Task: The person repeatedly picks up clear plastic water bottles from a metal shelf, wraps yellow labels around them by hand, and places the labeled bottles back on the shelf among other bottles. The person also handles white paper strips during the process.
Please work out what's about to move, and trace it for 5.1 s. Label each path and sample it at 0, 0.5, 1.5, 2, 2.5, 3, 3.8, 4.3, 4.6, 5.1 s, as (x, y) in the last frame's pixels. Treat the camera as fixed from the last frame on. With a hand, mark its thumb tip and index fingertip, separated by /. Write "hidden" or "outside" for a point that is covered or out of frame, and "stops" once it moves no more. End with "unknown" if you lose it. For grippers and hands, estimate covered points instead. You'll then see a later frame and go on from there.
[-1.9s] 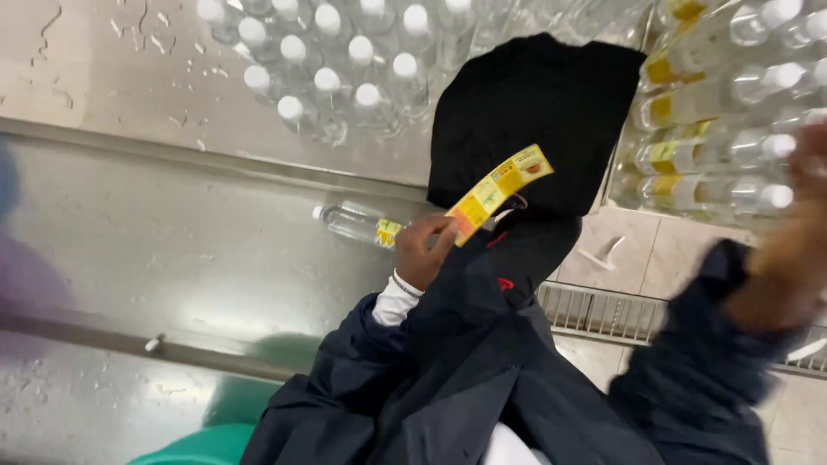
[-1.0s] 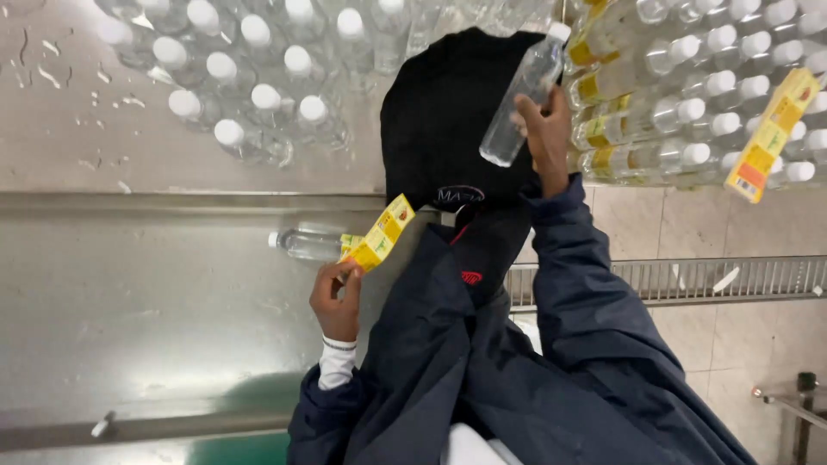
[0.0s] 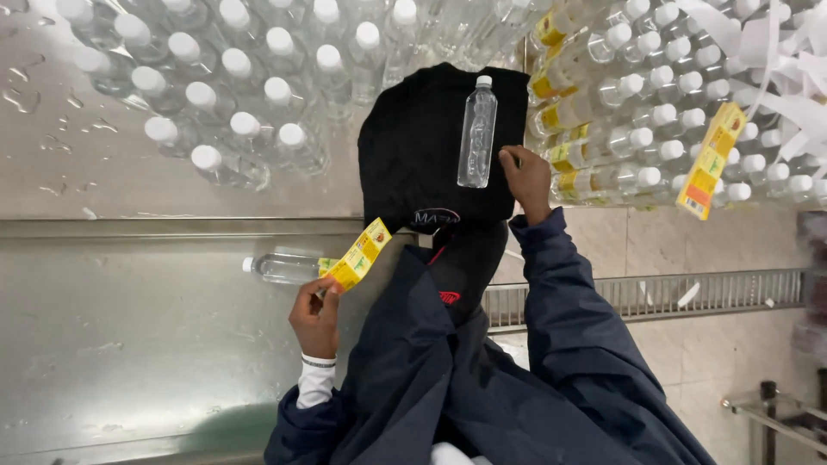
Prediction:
clear plastic bottle: (477, 133) (506, 130) (492, 130) (467, 148) stops
yellow label: (357, 256) (360, 254) (414, 267) (437, 240) (444, 271) (472, 268) (476, 176) (474, 177) stops
left hand: (336, 285)/(332, 282) (342, 281)/(335, 279) (375, 290)/(358, 267) (412, 284)/(393, 260) (432, 301)/(412, 238) (442, 269)/(435, 260) (449, 173)/(442, 176) (446, 174)/(439, 177) stops
right hand: (499, 151)/(502, 149) (490, 140)/(535, 101) (470, 159)/(515, 134) (486, 240)/(453, 236) (457, 279)/(459, 269) (496, 283)/(498, 273) (507, 175)/(504, 180) (507, 175)/(502, 179) (503, 176)/(498, 180) (496, 178)/(495, 185)

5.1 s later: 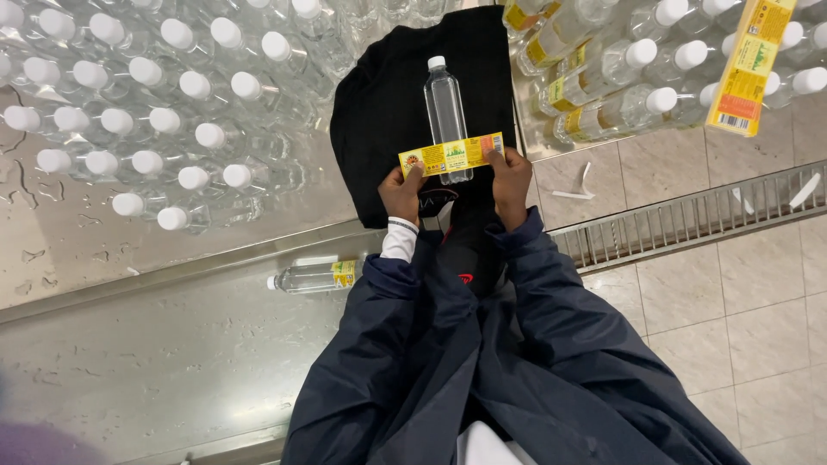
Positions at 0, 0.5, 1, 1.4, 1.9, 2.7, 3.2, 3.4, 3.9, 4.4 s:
clear plastic bottle: (446, 119) (443, 117) (478, 167) (463, 257) (417, 248) (477, 342) (480, 125) (491, 3) outside outside
yellow label: (452, 155) (433, 160) (427, 193) (445, 299) (477, 251) hidden hidden hidden outside outside
left hand: (425, 162)/(420, 166) (422, 165)/(418, 164) (485, 233)/(447, 203) (427, 255)/(482, 220) (391, 219)/(363, 199) (485, 401)/(532, 356) (496, 151)/(467, 114) (497, 24)/outside outside outside
right hand: (483, 148)/(484, 156) (422, 120)/(459, 83) (455, 160)/(527, 134) (451, 282)/(490, 212) (444, 304)/(462, 272) (440, 349)/(441, 299) (483, 224)/(519, 180) (490, 259)/(506, 229) (605, 195)/(616, 185) (702, 125)/(709, 119)

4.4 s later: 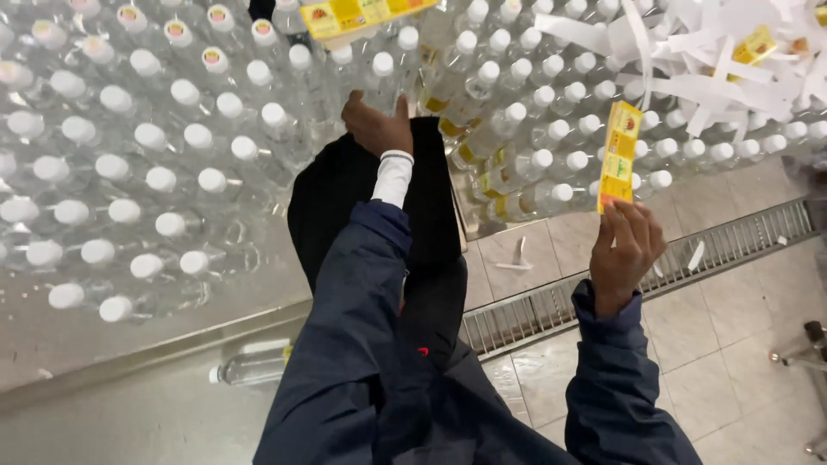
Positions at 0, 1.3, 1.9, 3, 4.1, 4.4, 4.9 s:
clear plastic bottle: (381, 90) (402, 186) stops
yellow label: (619, 158) (635, 161) (431, 251) (500, 285) (421, 332) (456, 333) (390, 307)
white backing paper strip: hidden hidden hidden hidden hidden (474, 348) (675, 140)
left hand: (402, 100)/(357, 90) (416, 187)/(379, 173) (466, 305)/(458, 312) (497, 394)/(485, 332) (478, 359)/(470, 359) (467, 355)/(464, 348) (355, 329)/(359, 310)
right hand: (600, 210)/(603, 206) (631, 202)/(638, 198) (476, 325)/(501, 297) (486, 335)/(487, 340) (485, 352)/(456, 342) (485, 329)/(476, 321) (759, 146)/(744, 161)

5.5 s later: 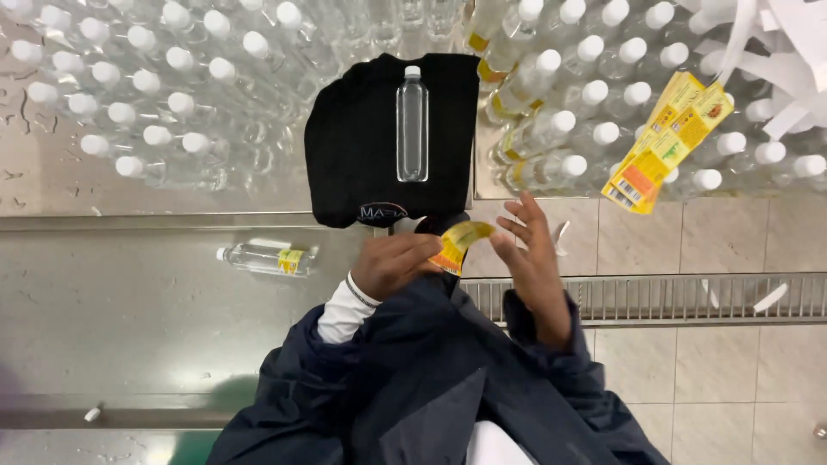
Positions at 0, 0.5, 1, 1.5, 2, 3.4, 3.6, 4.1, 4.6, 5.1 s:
yellow label: (459, 244) (473, 227) (436, 155) (423, 154) (419, 151) (417, 161) (417, 162) (419, 167) (410, 165) (369, 128)
left hand: (442, 265)/(441, 246) (492, 253)/(487, 250) (477, 211)/(456, 187) (404, 145)/(397, 153) (395, 148)/(388, 153) (389, 162)/(384, 162) (389, 163)/(384, 162) (395, 165)/(389, 164) (369, 166)/(348, 168) (427, 164)/(380, 127)
right hand: (500, 237)/(523, 196) (520, 225)/(503, 222) (476, 177)/(477, 156) (437, 154)/(454, 118) (443, 145)/(461, 126) (446, 148)/(462, 132) (446, 149)/(462, 133) (463, 143)/(479, 122) (402, 115)/(430, 108) (408, 131)/(422, 103)

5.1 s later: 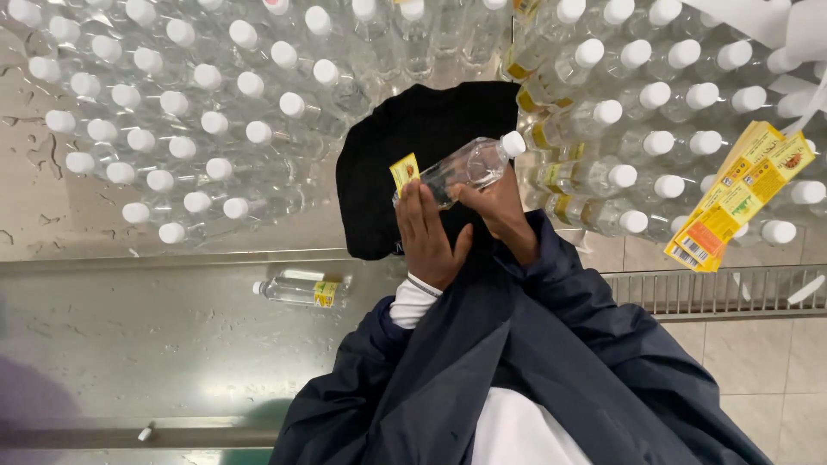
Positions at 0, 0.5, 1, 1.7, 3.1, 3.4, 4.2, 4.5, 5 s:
clear plastic bottle: (463, 173) (468, 220) (454, 179) (537, 199) (570, 151) stops
yellow label: (408, 177) (483, 253) (485, 206) (531, 226) hidden (539, 153) stops
yellow label: (742, 200) (742, 200) (742, 200) (742, 200) (742, 200) (731, 205) (741, 234) (415, 198) (362, 232)
left hand: (473, 223)/(424, 186) (422, 220)/(448, 170) (441, 151)/(429, 142) (544, 224)/(546, 158) (554, 179)/(525, 168) (547, 183)/(538, 169) (514, 220)/(508, 186) (447, 205)/(444, 196) (391, 238)/(388, 230)
right hand: (452, 186)/(466, 155) (467, 244)/(472, 188) (464, 220)/(489, 179) (499, 223)/(519, 204) (673, 267)/(721, 239) (676, 246)/(687, 254) (737, 321)/(752, 329) (496, 196)/(500, 186) (471, 59)/(518, 27)

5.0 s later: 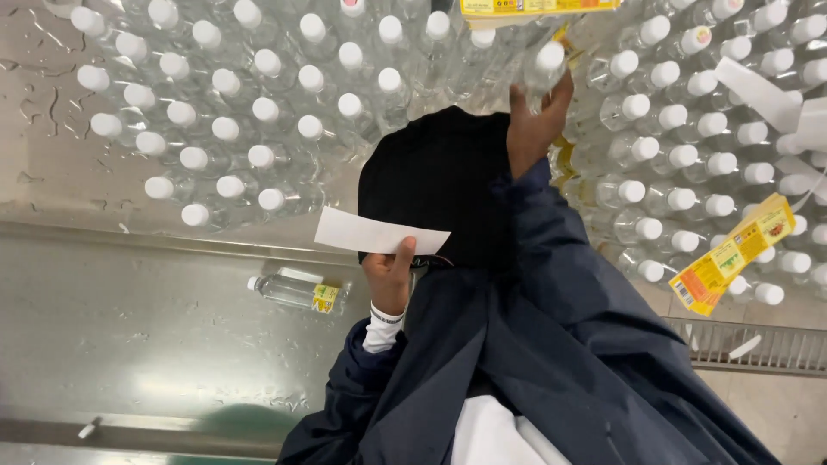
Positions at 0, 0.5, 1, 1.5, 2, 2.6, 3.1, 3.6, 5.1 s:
yellow label: (382, 235) (384, 190) (375, 221) (402, 212) (443, 203) (472, 178) (475, 183) (488, 204) (512, 238)
clear plastic bottle: (539, 78) (496, 207) (445, 192) (501, 196) (493, 181) stops
left hand: (413, 244)/(409, 236) (412, 199)/(412, 205) (405, 229)/(406, 229) (434, 225)/(431, 224) (467, 221)/(469, 223) (502, 234)/(495, 231) (513, 243)/(504, 235) (508, 243)/(504, 240) (542, 255)/(539, 251)
right hand: (512, 86)/(563, 65) (485, 199)/(508, 185) (442, 235)/(442, 222) (480, 212)/(527, 176) (520, 229)/(509, 211) (513, 242)/(526, 219) (505, 247)/(515, 232) (544, 237)/(537, 237) (545, 245)/(528, 243)

